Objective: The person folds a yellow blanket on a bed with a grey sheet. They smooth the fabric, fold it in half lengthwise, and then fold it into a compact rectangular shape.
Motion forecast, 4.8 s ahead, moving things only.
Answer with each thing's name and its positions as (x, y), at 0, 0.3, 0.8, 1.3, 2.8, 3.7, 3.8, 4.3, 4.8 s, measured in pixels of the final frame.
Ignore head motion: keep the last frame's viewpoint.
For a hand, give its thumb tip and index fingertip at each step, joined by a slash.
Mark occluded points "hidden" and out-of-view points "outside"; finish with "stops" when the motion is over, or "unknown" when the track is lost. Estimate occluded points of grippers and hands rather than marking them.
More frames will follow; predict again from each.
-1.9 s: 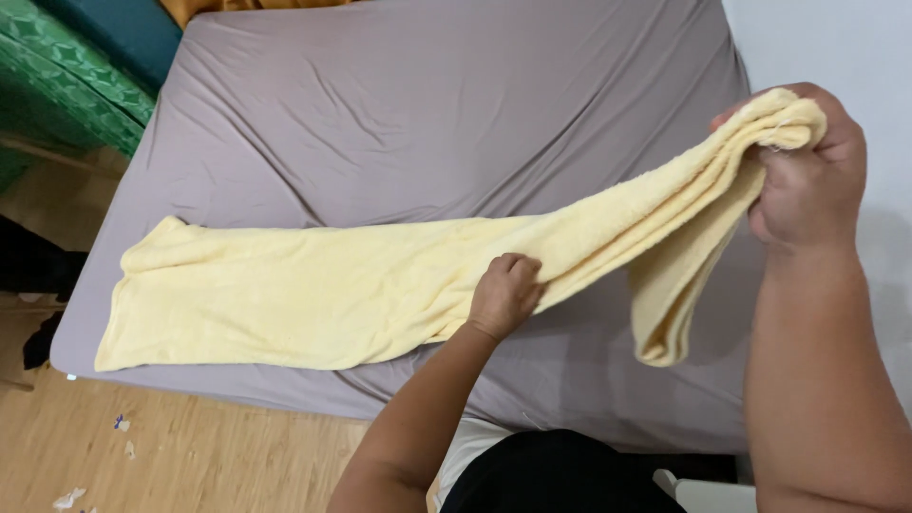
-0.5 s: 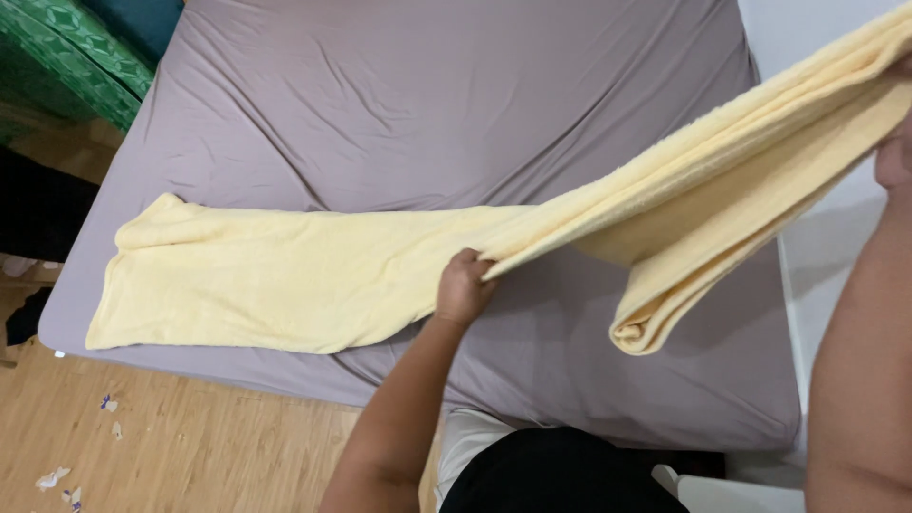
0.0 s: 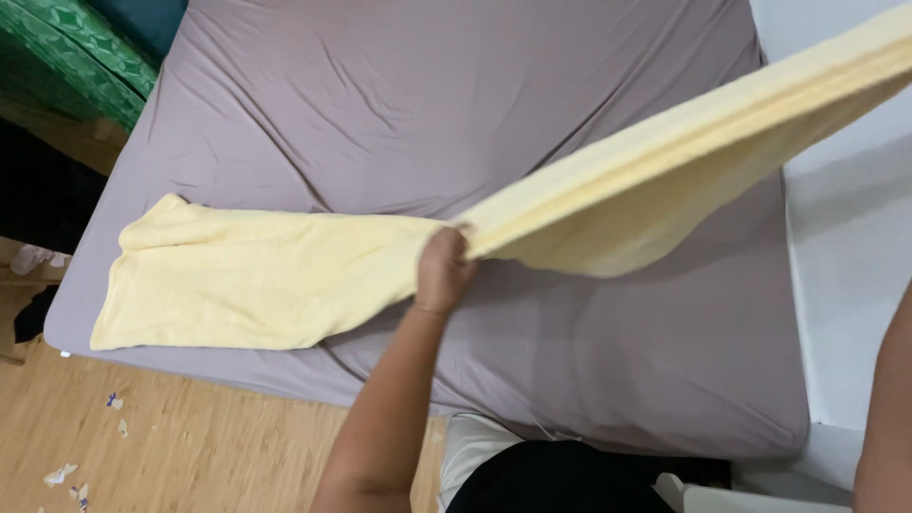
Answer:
yellow blanket: (442, 239) (478, 291) (434, 291) (419, 280) (406, 305) (472, 287) (472, 287) (531, 301) (605, 364)
left hand: (473, 258)/(467, 227) (573, 368)/(580, 354) (569, 354)/(572, 340) (435, 345)/(440, 332) (405, 387)/(408, 388) (636, 291)/(635, 283) (663, 293)/(662, 288) (712, 313)/(731, 312) (730, 268)/(728, 274)

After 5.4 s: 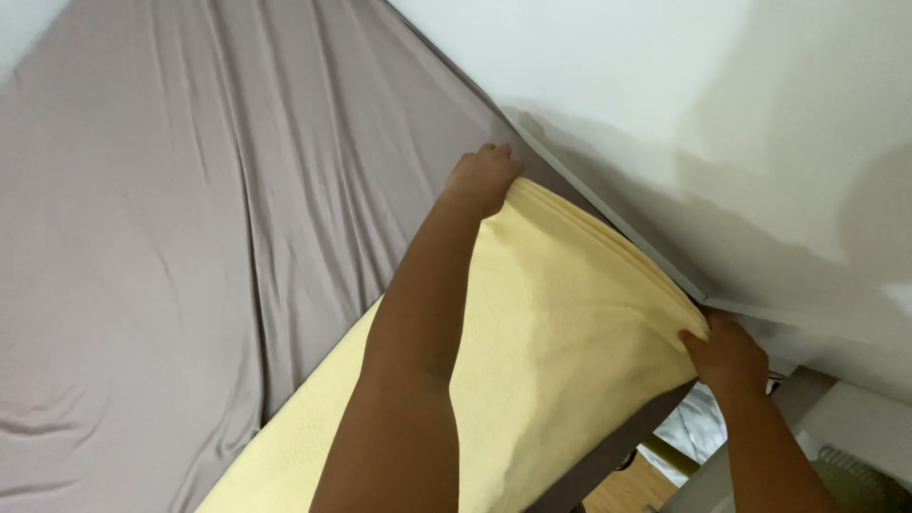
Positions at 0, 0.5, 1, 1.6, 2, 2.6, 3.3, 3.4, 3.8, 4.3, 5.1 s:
yellow blanket: (492, 392) (434, 439) (386, 483) (346, 496) outside (383, 511) (344, 490) (342, 481) (405, 391) (427, 400) (373, 380)
left hand: (495, 182)/(517, 168) (432, 237)/(462, 219) (340, 325)/(356, 309) (291, 399)/(302, 368) (479, 371)/(492, 338) (406, 338)/(369, 277) (377, 306)/(341, 247) (388, 262)/(342, 196) (447, 167)/(421, 127) (442, 327)/(416, 278) (473, 365)/(469, 311)
right hand: (679, 333)/(702, 314) (633, 424)/(644, 363) outside/(529, 473) outside/(471, 488) (462, 438)/(476, 394) (508, 496)/(511, 452) (554, 433)/(591, 424) (588, 395)/(634, 387) (626, 294)/(648, 274) (502, 416)/(513, 376) (544, 413)/(555, 376)

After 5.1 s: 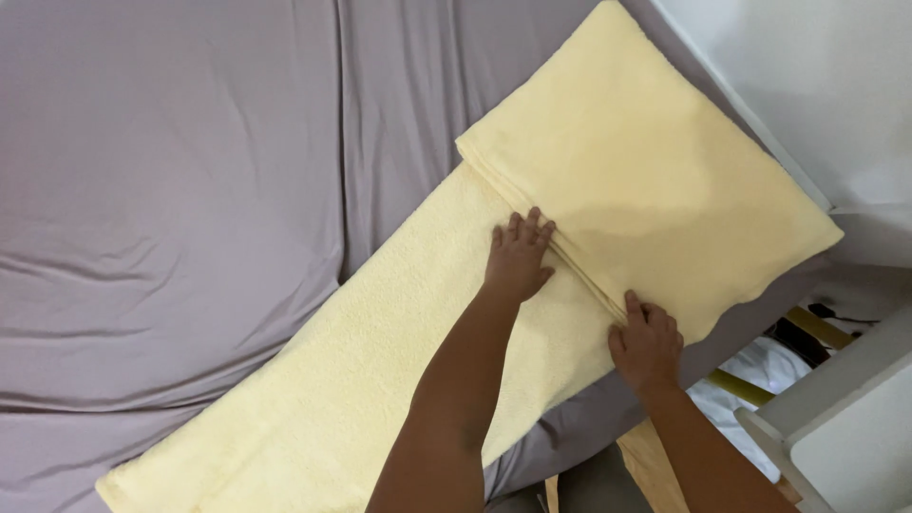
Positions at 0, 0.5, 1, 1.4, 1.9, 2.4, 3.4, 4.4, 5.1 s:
yellow blanket: (456, 278) (466, 284) (470, 260) (470, 272) (547, 310) (464, 345) (347, 355) (356, 355) (491, 269)
left hand: (552, 272)/(553, 221) (592, 185)/(608, 163) (658, 120)/(669, 106) (603, 93)/(605, 90) (576, 84)/(584, 83) (473, 149)/(488, 131) (447, 259)/(457, 243) (459, 175)/(443, 154) (546, 7)/(525, 13)
right hand: (615, 327)/(629, 293) (658, 199)/(680, 169) (661, 157)/(686, 121) (697, 194)/(730, 168) (746, 264)/(775, 234) (645, 370)/(646, 292) (488, 317)/(493, 277) (530, 320)/(563, 289) (696, 230)/(723, 219)

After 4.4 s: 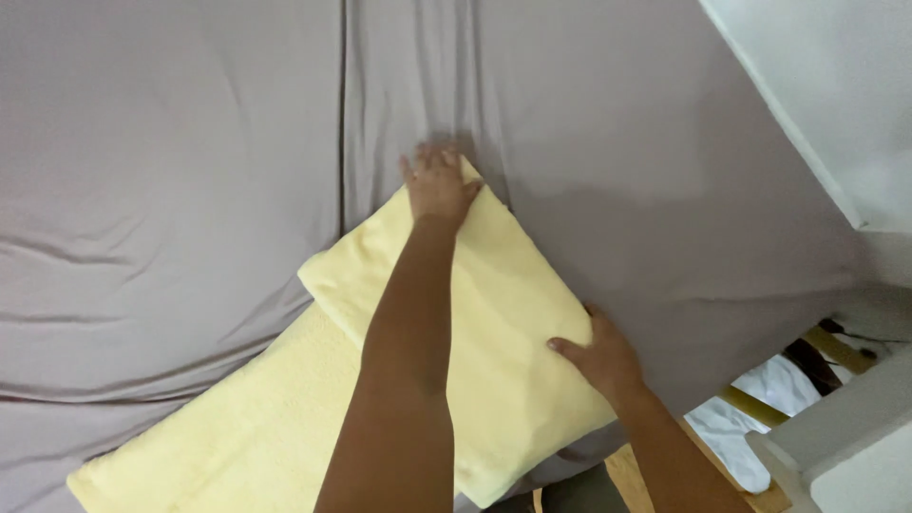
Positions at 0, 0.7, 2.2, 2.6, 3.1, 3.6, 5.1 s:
yellow blanket: (356, 363) (512, 288) (555, 312) (552, 349) (491, 394) (438, 404) (457, 408)
left hand: (478, 174)/(461, 149) outside (373, 377)/(342, 338) (382, 430)/(359, 393) (311, 480)/(297, 436) (290, 489)/(304, 467) outside
right hand: (547, 341)/(584, 306) (743, 260)/(771, 248) (460, 437)/(483, 393) (403, 472)/(431, 425) outside/(376, 512) outside/(323, 490) outside

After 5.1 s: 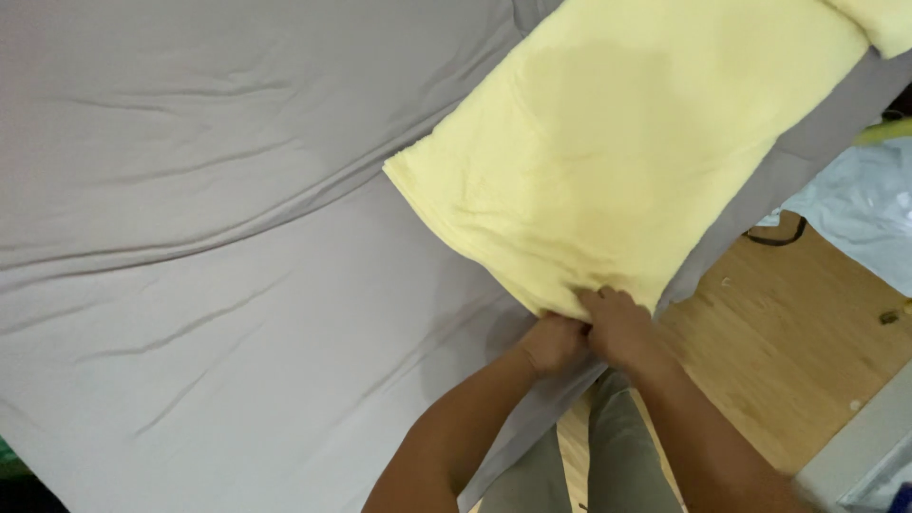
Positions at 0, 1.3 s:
yellow blanket: (656, 121) (629, 135)
left hand: (593, 345)/(594, 338) (470, 247)/(484, 230)
right hand: (594, 327)/(582, 287) (614, 332)/(591, 320)

